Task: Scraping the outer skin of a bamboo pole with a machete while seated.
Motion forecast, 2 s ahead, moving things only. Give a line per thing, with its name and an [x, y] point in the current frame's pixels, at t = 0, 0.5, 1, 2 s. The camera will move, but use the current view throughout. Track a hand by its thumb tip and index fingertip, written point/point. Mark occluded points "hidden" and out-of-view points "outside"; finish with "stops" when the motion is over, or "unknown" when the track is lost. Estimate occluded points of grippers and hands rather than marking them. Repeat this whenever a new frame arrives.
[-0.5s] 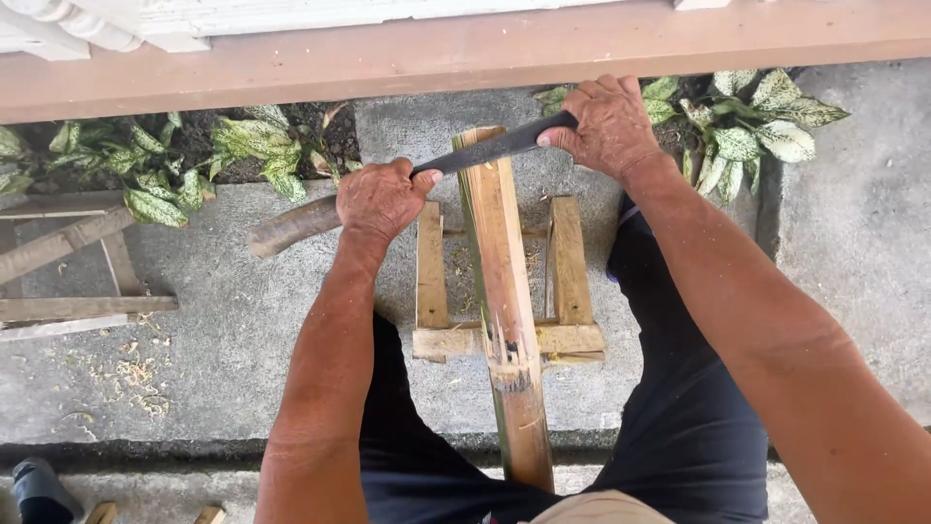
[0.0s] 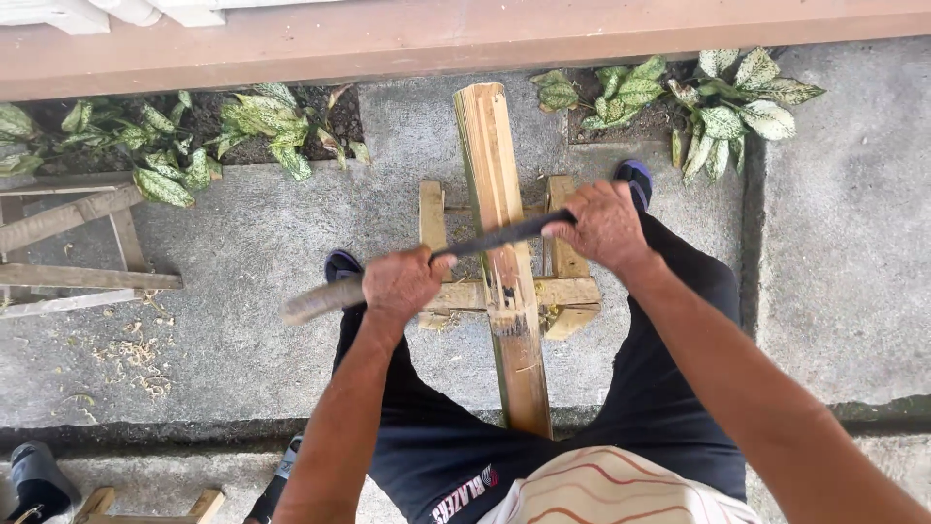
machete with wooden handle: [460, 249] [457, 191] [443, 133] [444, 139]
left hand: [453, 257]/[422, 275] [450, 199]/[416, 224] [444, 139]/[409, 157] [441, 143]/[406, 172]
right hand: [543, 232]/[573, 216] [544, 172]/[571, 160] [533, 119]/[557, 115] [533, 117]/[561, 109]

